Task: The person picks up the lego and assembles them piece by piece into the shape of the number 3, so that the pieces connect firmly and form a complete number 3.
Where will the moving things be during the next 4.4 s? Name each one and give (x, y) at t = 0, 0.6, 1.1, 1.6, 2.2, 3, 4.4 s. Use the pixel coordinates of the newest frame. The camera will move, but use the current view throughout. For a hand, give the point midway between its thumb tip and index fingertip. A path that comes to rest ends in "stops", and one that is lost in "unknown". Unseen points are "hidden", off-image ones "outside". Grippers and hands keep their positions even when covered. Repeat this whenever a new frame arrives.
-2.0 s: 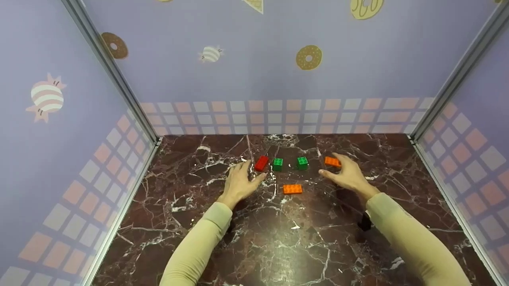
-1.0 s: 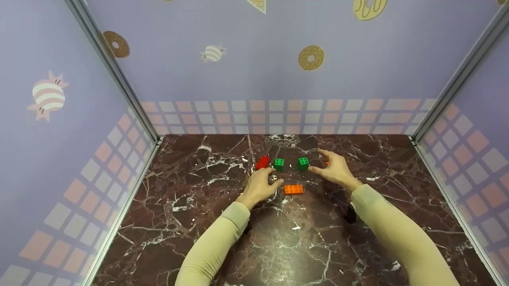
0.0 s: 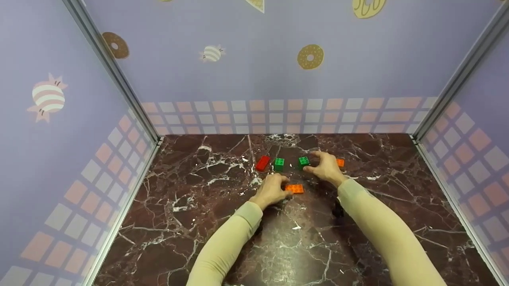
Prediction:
green square lego brick: (304, 163) (304, 163) (303, 162) (303, 162) (303, 161) (300, 161) (303, 176)
right hand: (304, 157) (301, 156) (298, 156) (300, 157) (299, 156) (298, 156) (300, 173)

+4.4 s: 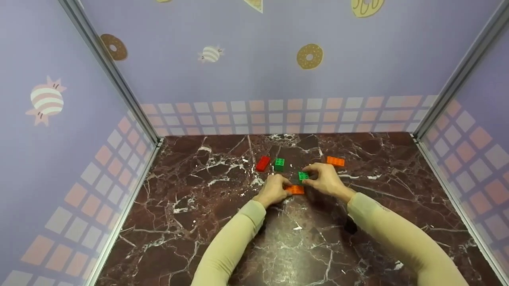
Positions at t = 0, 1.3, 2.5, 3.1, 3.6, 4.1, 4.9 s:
left hand: (289, 186) (289, 186) (296, 179) (296, 180) (296, 179) (295, 178) (279, 158)

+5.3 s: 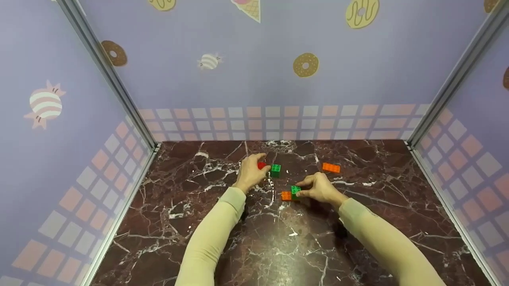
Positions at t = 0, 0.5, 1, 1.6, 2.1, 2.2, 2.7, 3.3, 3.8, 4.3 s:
red rectangular lego brick: (261, 165) (260, 166) (260, 167) (260, 167) (259, 167) (259, 167) (259, 167) (263, 166) (269, 169) (274, 172)
left hand: (265, 157) (260, 159) (258, 163) (258, 166) (256, 167) (256, 166) (256, 165) (260, 164) (266, 167) (270, 169)

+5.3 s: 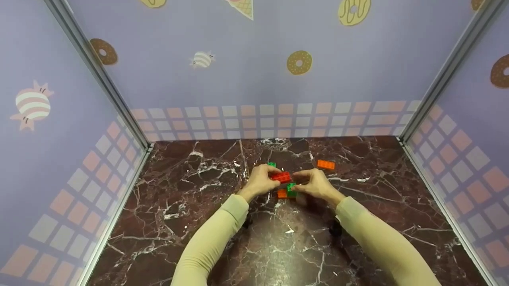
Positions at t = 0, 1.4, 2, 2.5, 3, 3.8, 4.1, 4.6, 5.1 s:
red rectangular lego brick: (281, 177) (287, 185) stops
left hand: (277, 174) (284, 181) (284, 181) (284, 181) (283, 181) (277, 169) (271, 165) stops

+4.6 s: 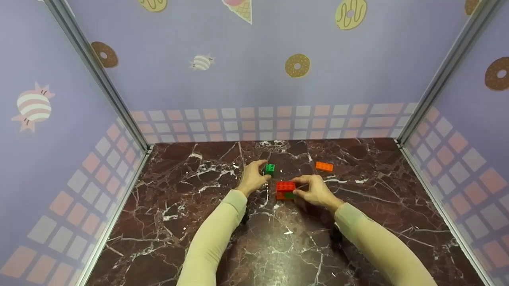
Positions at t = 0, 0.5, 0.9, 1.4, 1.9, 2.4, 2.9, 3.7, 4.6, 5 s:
green square lego brick: (270, 168) (269, 168) (270, 168) (270, 169) (270, 168) (269, 168) (270, 166) (275, 167) (285, 169) (289, 172)
left hand: (266, 165) (267, 164) (267, 164) (267, 164) (268, 166) (267, 164) (267, 163) (273, 164) (283, 166) (286, 168)
right hand: (289, 184) (289, 185) (289, 185) (289, 185) (290, 185) (289, 185) (290, 185) (290, 184) (289, 171) (289, 170)

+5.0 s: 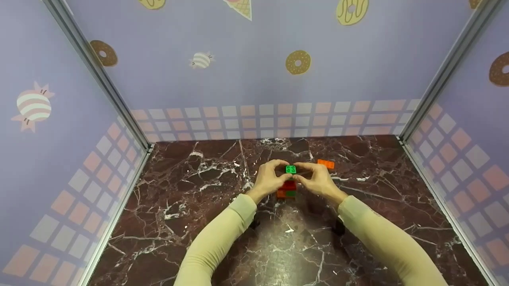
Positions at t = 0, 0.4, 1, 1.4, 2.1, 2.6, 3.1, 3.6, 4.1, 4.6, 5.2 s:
right hand: (290, 168) (291, 173) (292, 175) (292, 175) (292, 176) (292, 177) (292, 176) (304, 169) (315, 164) (322, 163) (323, 161)

